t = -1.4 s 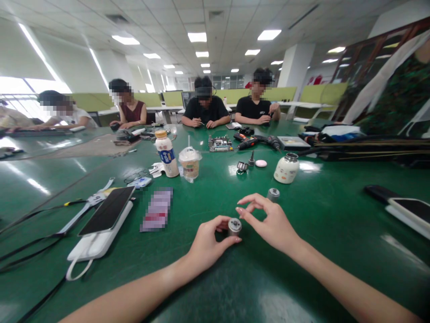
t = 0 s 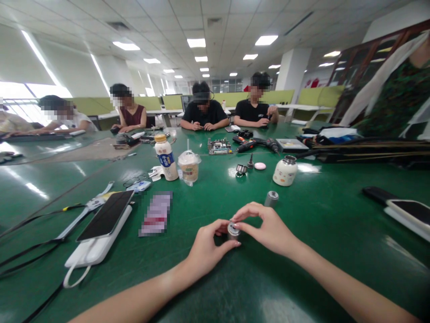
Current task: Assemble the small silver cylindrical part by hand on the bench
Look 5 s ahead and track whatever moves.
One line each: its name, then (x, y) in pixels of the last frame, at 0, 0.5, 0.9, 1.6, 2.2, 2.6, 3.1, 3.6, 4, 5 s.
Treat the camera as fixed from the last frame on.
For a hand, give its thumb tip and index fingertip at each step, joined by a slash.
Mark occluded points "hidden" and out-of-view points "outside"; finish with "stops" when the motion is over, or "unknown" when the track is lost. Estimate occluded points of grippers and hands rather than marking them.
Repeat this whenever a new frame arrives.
right hand: (236, 223)/(234, 221) (235, 227)/(232, 226) (244, 208)/(248, 222) (239, 211)/(240, 228) (241, 212)/(240, 227) (240, 213)/(241, 229) (244, 207)/(250, 217) (244, 211)/(251, 219) (234, 225)/(231, 221) (240, 213)/(237, 213)

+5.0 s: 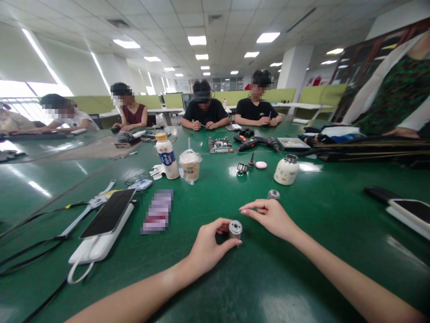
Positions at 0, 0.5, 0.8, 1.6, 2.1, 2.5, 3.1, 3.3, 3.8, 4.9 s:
left hand: (242, 242)/(238, 227) (242, 242)/(239, 227) (241, 242)/(238, 226) (241, 242)/(238, 227) (241, 242)/(239, 226) (241, 242)/(239, 227) (241, 242)/(238, 227) (241, 242)/(238, 227) (242, 243)/(239, 227) (236, 232)/(239, 221)
right hand: (242, 212)/(238, 212) (235, 224)/(231, 224) (238, 212)/(237, 222) (245, 215)/(242, 213) (235, 224)/(230, 223) (239, 210)/(239, 222) (243, 209)/(240, 209) (246, 213)/(244, 211) (237, 218)/(233, 217) (241, 217)/(232, 216)

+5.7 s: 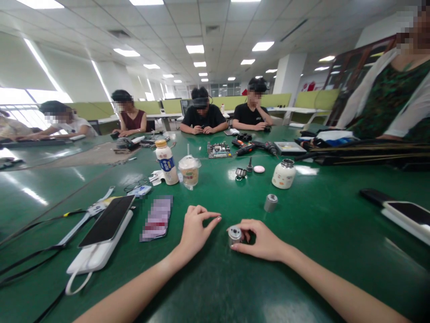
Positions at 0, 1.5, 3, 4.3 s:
left hand: (221, 219)/(222, 216) (234, 234)/(240, 225) (232, 229)/(237, 228) (230, 225)/(232, 223)

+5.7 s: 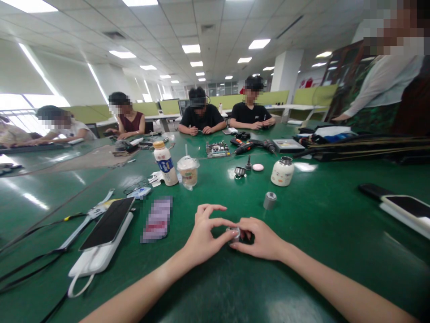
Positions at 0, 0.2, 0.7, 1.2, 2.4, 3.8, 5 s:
left hand: (235, 232)/(237, 227) (237, 235)/(235, 228) (236, 234)/(238, 227) (236, 231)/(239, 227) (233, 228)/(236, 226) (221, 226)/(223, 221) (232, 231)/(243, 225)

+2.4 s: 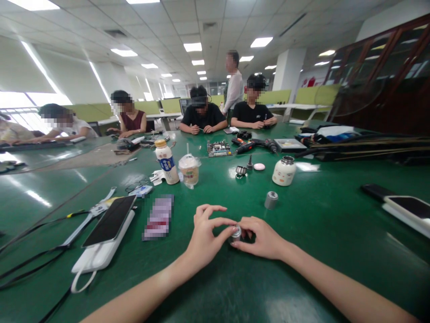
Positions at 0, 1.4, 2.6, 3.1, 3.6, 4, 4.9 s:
left hand: (234, 227)/(237, 225) (222, 225)/(224, 220) (233, 230)/(244, 224) (236, 230)/(239, 227) (221, 222)/(223, 218) (227, 220)/(230, 218) (235, 231)/(244, 223)

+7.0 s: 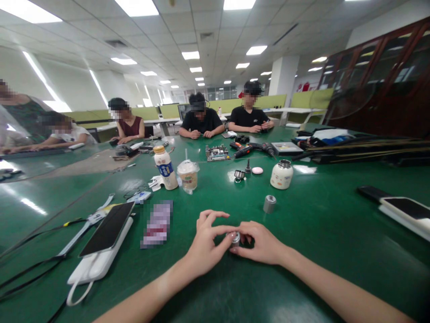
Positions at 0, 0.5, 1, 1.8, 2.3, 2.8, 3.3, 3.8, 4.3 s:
left hand: (233, 234)/(241, 229) (235, 239)/(240, 231) (236, 239)/(233, 236) (236, 240)/(235, 226) (232, 229)/(235, 225) (223, 225)/(225, 222) (234, 234)/(240, 230) stops

